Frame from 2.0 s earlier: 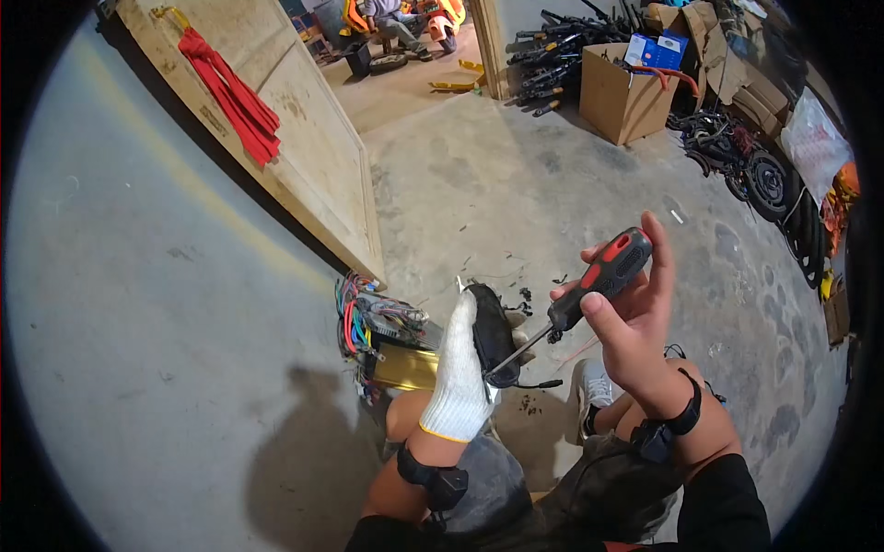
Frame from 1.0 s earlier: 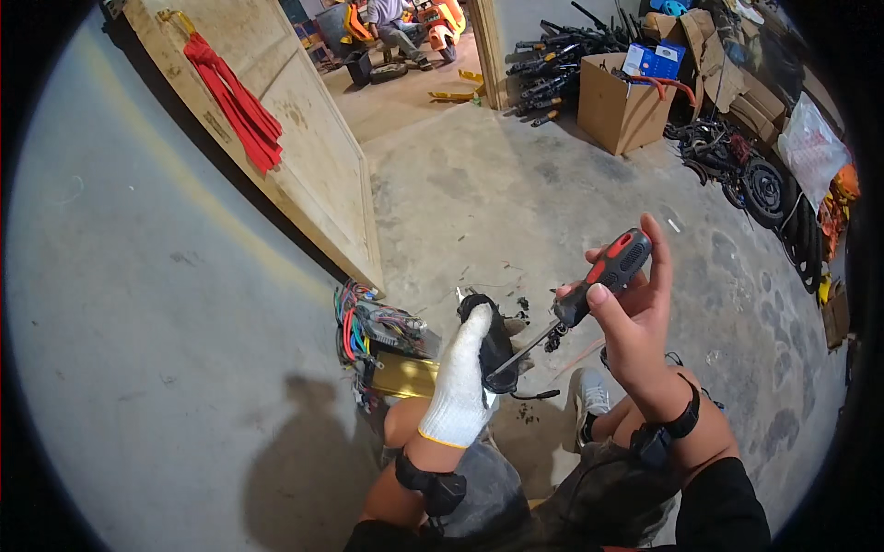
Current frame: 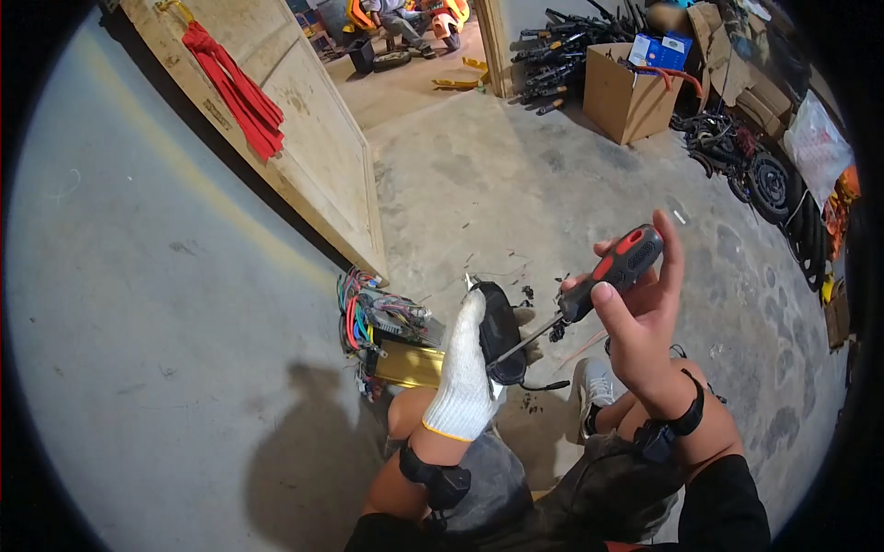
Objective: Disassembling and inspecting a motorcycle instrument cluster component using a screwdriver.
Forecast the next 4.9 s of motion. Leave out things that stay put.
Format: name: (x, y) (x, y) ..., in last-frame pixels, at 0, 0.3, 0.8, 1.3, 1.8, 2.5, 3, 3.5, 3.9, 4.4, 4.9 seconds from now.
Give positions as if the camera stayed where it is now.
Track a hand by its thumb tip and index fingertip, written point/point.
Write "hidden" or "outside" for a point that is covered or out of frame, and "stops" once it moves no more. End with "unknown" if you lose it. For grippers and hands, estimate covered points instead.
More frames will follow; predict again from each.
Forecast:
red and black screwdriver: (591, 290) (580, 294) (578, 289) (562, 297) (561, 296) (547, 317) (547, 325) (544, 319) (547, 326) (539, 335) (536, 334)
black instrument cluster with cable: (500, 333) (484, 333) (480, 329) (465, 330) (459, 328) (437, 326) (430, 328) (432, 328) (435, 330) (423, 328) (421, 332)
left hand: (472, 294)/(503, 297) (457, 297)/(487, 301) (444, 299)/(481, 303) (429, 298)/(463, 301) (420, 296)/(453, 297) (400, 297)/(433, 303) (393, 299)/(428, 304) (397, 299)/(430, 304) (403, 298)/(433, 303) (390, 296)/(422, 304) (389, 300)/(419, 308)
right hand: (601, 289)/(652, 210) (643, 278)/(642, 211) (620, 265)/(617, 210) (611, 259)/(599, 225) (595, 267)/(585, 225) (585, 313)/(567, 288) (581, 338)/(571, 289) (582, 315)/(572, 276) (582, 328)/(573, 304) (577, 350)/(569, 302) (570, 325)/(566, 306)

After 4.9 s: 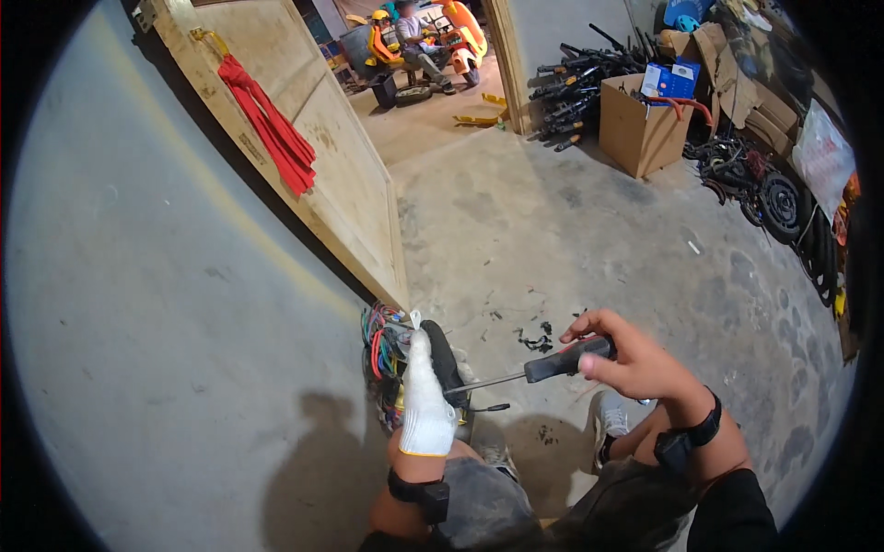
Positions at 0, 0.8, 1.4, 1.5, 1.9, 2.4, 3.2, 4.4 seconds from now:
right hand: (581, 357)/(578, 340) (583, 384)/(583, 340) (588, 362)/(588, 336) (583, 384)/(584, 338) (589, 352)/(598, 342) (588, 378)/(585, 343) (582, 376)/(582, 343) (581, 381)/(577, 345)

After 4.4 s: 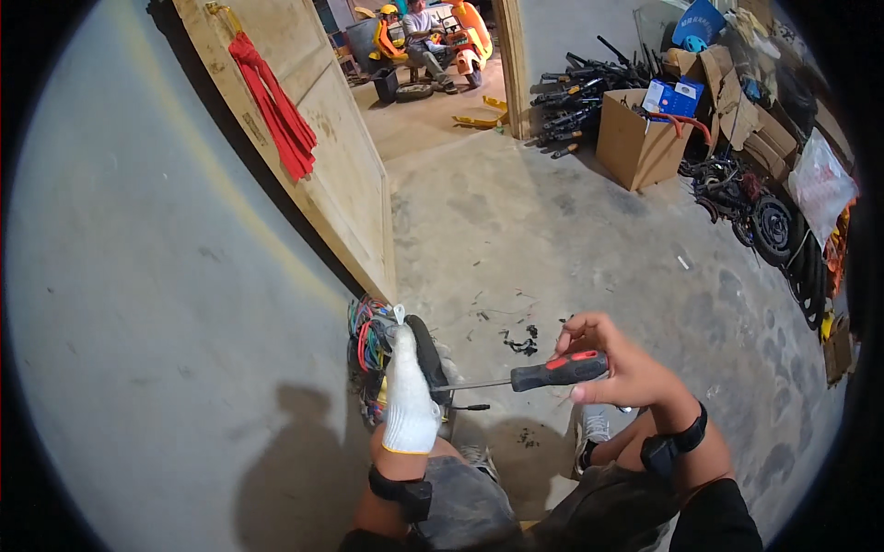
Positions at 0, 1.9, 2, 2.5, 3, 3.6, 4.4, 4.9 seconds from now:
left hand: (398, 329)/(430, 339) (382, 328)/(412, 335) (387, 328)/(416, 337) (397, 331)/(423, 336) (396, 331)/(424, 339) stops
right hand: (572, 381)/(569, 346) (557, 398)/(561, 353) (559, 397)/(562, 350) (566, 378)/(571, 368) (568, 388)/(568, 354) (567, 390)/(570, 347) (569, 398)/(567, 357) (565, 384)/(562, 337)

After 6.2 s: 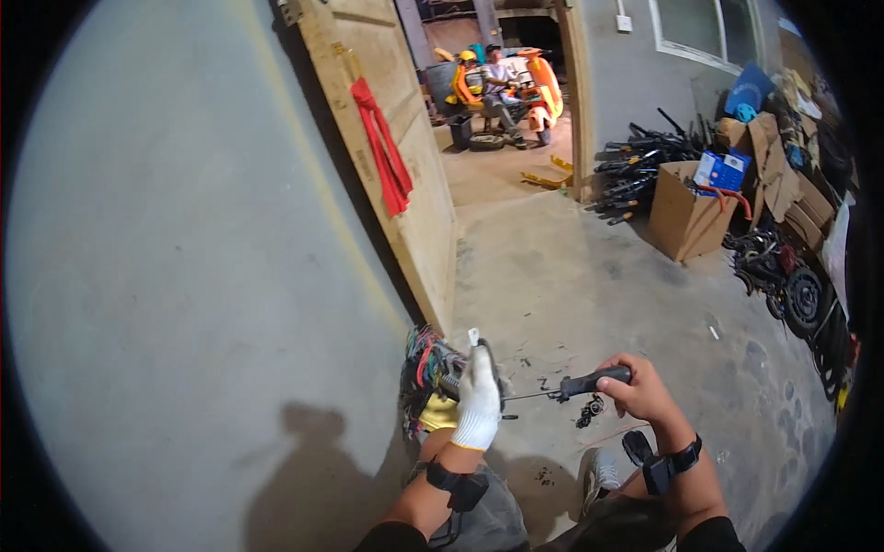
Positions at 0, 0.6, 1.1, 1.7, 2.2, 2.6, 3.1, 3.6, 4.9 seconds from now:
red and black screwdriver: (579, 385) (576, 380) (556, 389) (567, 396) (563, 396) (565, 398) (559, 396) (556, 399) (567, 396)
black instrument cluster with cable: (492, 373) (495, 372) (476, 373) (482, 374) (483, 379) (477, 374) (480, 380) (473, 375) (485, 376)
left hand: (481, 347)/(496, 361) (481, 347)/(498, 362) (457, 348)/(473, 358) (465, 352)/(487, 370) (462, 352)/(483, 372) (457, 352)/(478, 365) (459, 352)/(478, 366) (458, 353)/(479, 368) (465, 349)/(485, 362)
right hand: (602, 385)/(602, 376) (596, 384)/(599, 364) (579, 404)/(583, 366) (592, 393)/(591, 390) (586, 409)/(586, 382) (586, 400)/(588, 394) (583, 415)/(587, 381) (581, 412)/(582, 393) (589, 415)/(596, 374)

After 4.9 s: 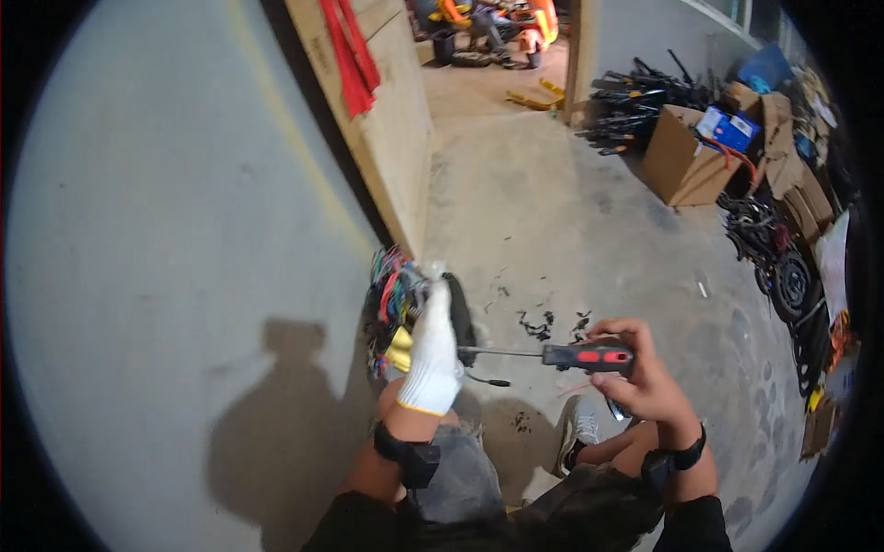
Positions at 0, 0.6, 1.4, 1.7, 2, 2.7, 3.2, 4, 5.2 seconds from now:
red and black screwdriver: (566, 356) (569, 352) (564, 358) (572, 363) (576, 361) (583, 347) (558, 358) hidden hidden
black instrument cluster with cable: (460, 317) (456, 319) (441, 323) (455, 327) (449, 325) (445, 327) (468, 331) (438, 358) (447, 360)
left hand: (435, 281)/(461, 298) (424, 285)/(457, 298) (415, 313)/(446, 300) (422, 296)/(458, 305) (436, 320)/(444, 292) (426, 309)/(450, 310) (436, 294)/(468, 304) (418, 324)/(448, 329) (425, 331)/(461, 340)
right hand: (593, 384)/(603, 331) (603, 350)/(605, 331) (596, 339)/(593, 342) (603, 374)/(605, 337) (609, 347)/(605, 346) (636, 324)/(637, 313) (529, 316)/(535, 324) (515, 423)/(525, 422) (516, 423)/(520, 425)

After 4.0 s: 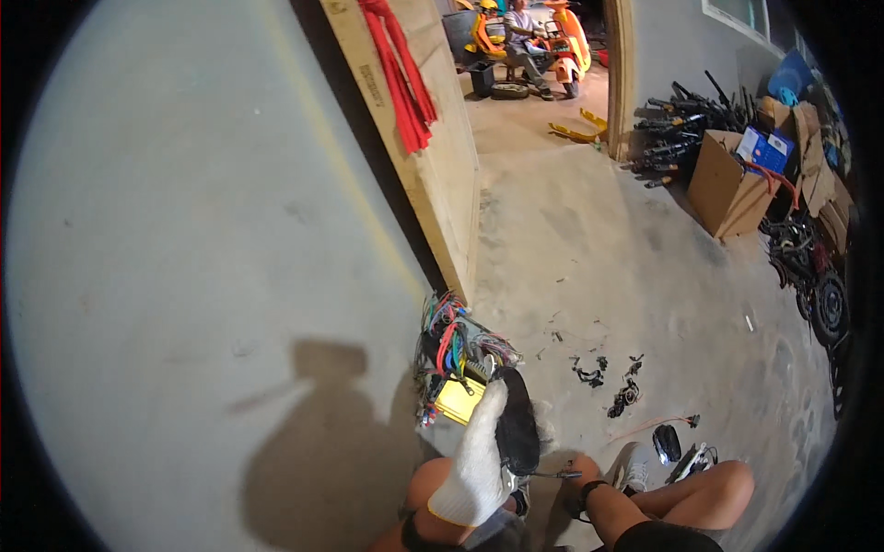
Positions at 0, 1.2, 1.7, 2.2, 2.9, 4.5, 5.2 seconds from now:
red and black screwdriver: hidden hidden hidden (613, 414) (635, 447) hidden hidden
black instrument cluster with cable: (517, 421) (527, 423) (529, 415) (546, 387) (551, 392) (560, 388) (550, 389)
left hand: (498, 385)/(528, 389) (506, 393)/(541, 402) (500, 380)/(535, 381) (515, 361)/(542, 358) (524, 358)/(562, 354) (530, 354)/(558, 343) (517, 358)/(558, 358)
right hand: (566, 469)/(576, 467) (568, 468)/(571, 470) (582, 448)/(587, 451) (596, 375)/(594, 373) (608, 406)/(598, 398) (593, 437)/(589, 429) (579, 441)/(578, 432)

